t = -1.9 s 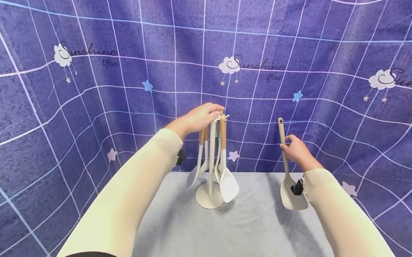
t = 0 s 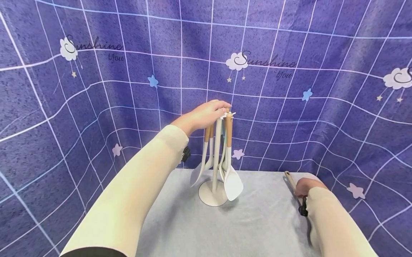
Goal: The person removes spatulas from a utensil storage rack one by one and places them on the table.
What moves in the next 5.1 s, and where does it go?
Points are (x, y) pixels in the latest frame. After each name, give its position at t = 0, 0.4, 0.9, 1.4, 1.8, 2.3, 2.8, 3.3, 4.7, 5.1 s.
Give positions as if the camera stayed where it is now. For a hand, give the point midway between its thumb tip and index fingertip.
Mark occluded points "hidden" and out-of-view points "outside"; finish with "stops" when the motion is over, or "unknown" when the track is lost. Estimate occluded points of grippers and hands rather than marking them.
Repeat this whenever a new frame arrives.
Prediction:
left hand: (225, 107) (225, 108) (225, 107) (224, 107) (222, 105) (221, 105) (223, 103) (221, 107) (213, 110) (212, 109)

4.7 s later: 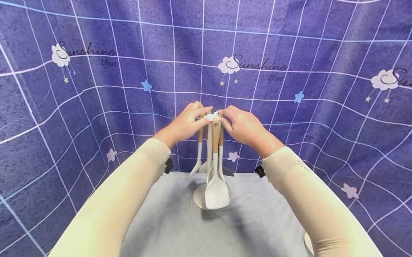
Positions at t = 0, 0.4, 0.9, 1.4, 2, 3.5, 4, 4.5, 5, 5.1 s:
white spatula with wooden handle: (216, 166) (216, 166) (216, 166) (216, 166) (216, 166) (205, 167) (205, 165) (208, 169) (227, 163) (234, 161)
left hand: (206, 113) (205, 112) (204, 113) (206, 110) (215, 111) (212, 111) stops
right hand: (216, 117) (215, 117) (215, 117) (215, 118) (215, 118) (202, 147) (202, 145) (205, 147) (225, 138) (231, 136)

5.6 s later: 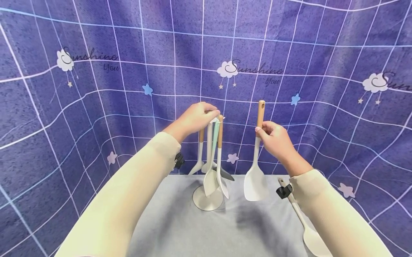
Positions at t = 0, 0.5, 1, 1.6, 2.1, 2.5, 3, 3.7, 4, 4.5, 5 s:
white spatula with wooden handle: (256, 153) (266, 160) (269, 175) (275, 192) (279, 203) (278, 207) (277, 209) stops
right hand: (252, 128) (259, 137) (262, 152) (266, 171) (270, 183) (267, 188) unknown

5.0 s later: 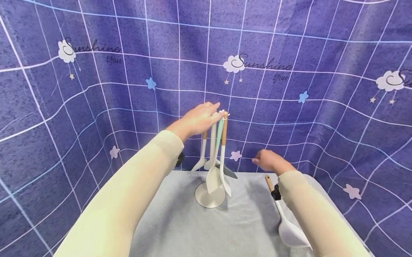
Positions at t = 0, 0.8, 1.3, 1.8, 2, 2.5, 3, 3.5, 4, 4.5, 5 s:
left hand: (218, 108) (218, 106) (217, 104) (213, 110) (211, 111) (212, 108) (211, 108) stops
right hand: (250, 162) (219, 113) (218, 113) (217, 114) (216, 114) (217, 114) (216, 115) stops

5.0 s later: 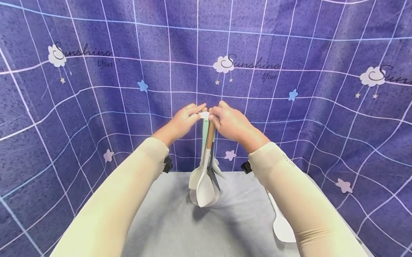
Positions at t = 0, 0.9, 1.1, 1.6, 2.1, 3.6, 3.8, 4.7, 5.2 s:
cream spatula with mint handle: (203, 156) (203, 156) (203, 156) (202, 156) (202, 156) (198, 161) (200, 162) (205, 165) (207, 165)
right hand: (205, 116) (211, 122) (205, 133) (203, 140) (200, 140) (197, 139) (198, 139) (201, 142) (201, 143)

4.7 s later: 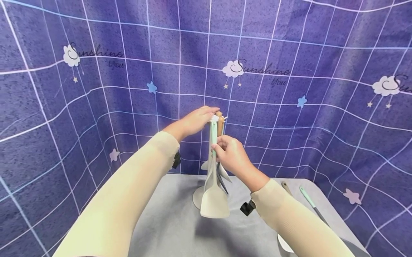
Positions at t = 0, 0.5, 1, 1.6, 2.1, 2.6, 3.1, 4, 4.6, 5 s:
cream spatula with mint handle: (214, 169) (216, 169) (226, 161) (249, 158) (251, 175) (251, 194) (253, 207) (253, 212) stops
right hand: (208, 145) (208, 146) (222, 136) (245, 132) (244, 151) (242, 172) (244, 186) (245, 195) (246, 193) (238, 170)

